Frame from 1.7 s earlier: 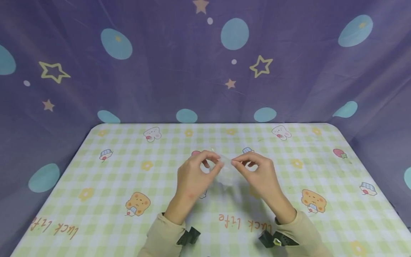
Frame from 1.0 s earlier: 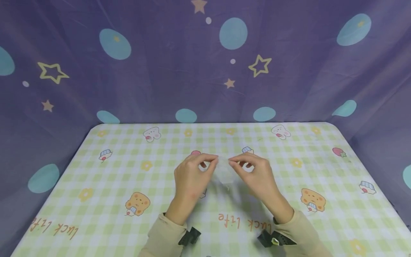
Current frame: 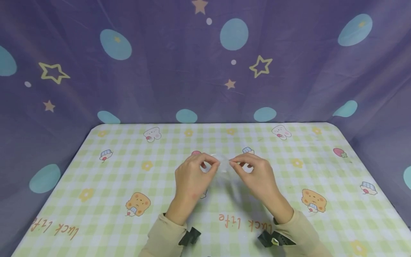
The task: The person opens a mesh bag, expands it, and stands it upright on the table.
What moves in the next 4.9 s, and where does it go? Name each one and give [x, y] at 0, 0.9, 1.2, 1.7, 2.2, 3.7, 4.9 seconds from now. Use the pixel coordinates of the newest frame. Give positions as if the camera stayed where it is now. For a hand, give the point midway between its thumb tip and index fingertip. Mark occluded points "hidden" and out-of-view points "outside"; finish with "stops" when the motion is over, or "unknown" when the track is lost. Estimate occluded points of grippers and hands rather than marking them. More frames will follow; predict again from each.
translucent white mesh bag: [223, 166] [224, 168] [230, 173] [224, 170] [225, 168] [226, 178] [227, 171]

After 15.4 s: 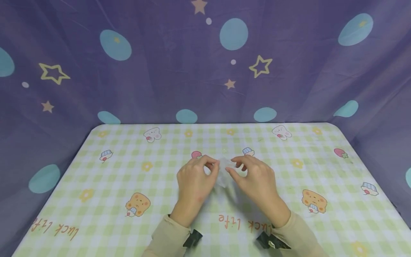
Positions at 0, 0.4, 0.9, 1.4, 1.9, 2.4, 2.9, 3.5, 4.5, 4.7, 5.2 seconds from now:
translucent white mesh bag: [224, 173] [225, 171] [224, 172] [223, 168] [216, 160] [217, 157] [222, 151] [223, 160] [223, 170] stops
left hand: [212, 163] [213, 162] [214, 162] [208, 158] [197, 150] [199, 152] [198, 150] [202, 152] [207, 165] stops
right hand: [225, 165] [228, 164] [226, 165] [230, 160] [224, 164] [224, 167] [234, 157] [235, 159] [231, 165] [232, 163] [233, 162]

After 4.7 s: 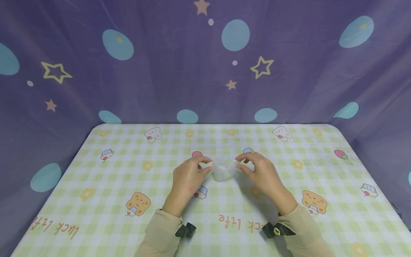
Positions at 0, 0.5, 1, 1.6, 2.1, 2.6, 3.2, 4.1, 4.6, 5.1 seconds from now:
left hand: [208, 164] [206, 163] [205, 160] [209, 158] [216, 148] [222, 154] [217, 158] [217, 159] [212, 161] [214, 161]
right hand: [232, 164] [233, 162] [235, 161] [234, 157] [227, 153] [227, 160] stops

